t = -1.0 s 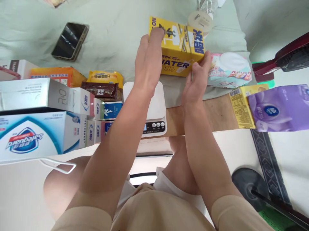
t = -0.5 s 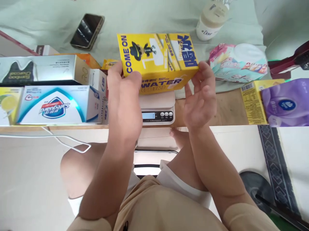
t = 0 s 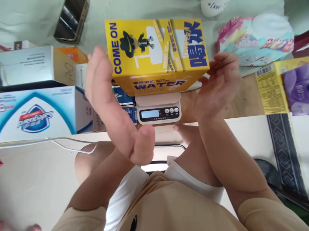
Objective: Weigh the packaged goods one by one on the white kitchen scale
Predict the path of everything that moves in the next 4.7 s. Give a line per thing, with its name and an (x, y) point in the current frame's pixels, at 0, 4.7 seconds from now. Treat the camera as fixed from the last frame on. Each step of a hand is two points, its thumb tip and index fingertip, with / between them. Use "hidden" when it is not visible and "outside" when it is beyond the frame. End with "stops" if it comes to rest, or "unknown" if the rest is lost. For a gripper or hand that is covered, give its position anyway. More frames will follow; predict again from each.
yellow water bottle box: (157, 55) outside
right hand: (229, 67)/(213, 62) (10, 188)/(12, 147)

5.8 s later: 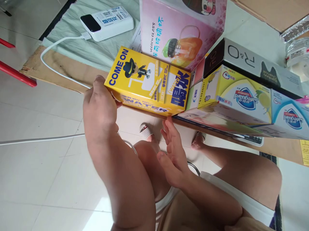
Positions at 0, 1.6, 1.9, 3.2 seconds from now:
left hand: (95, 79)/(104, 87) outside (289, 111)/(298, 106) (290, 123)/outside
right hand: (155, 154)/(167, 121) outside outside outside

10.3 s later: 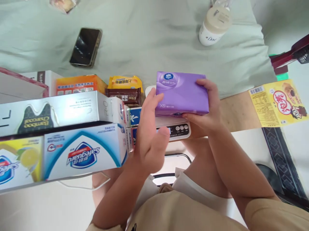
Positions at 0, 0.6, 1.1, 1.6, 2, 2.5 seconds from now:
purple tissue pack: (182, 94) (121, 50) (117, 52) stops
yellow cream puff box: (277, 103) (277, 103) (277, 103) (272, 99) (262, 99) (203, 107)
left hand: (165, 134)/(164, 95) (166, 136)/(163, 96) (187, 140)/(187, 104) (218, 139)/(217, 115) (229, 127)/(226, 115) (203, 120)/(189, 99)
right hand: (181, 121)/(196, 83) (129, 72)/(126, 39) (247, 79)/(249, 62) (264, 107)/(295, 99) (250, 116)/(279, 97) (198, 131)/(210, 105)

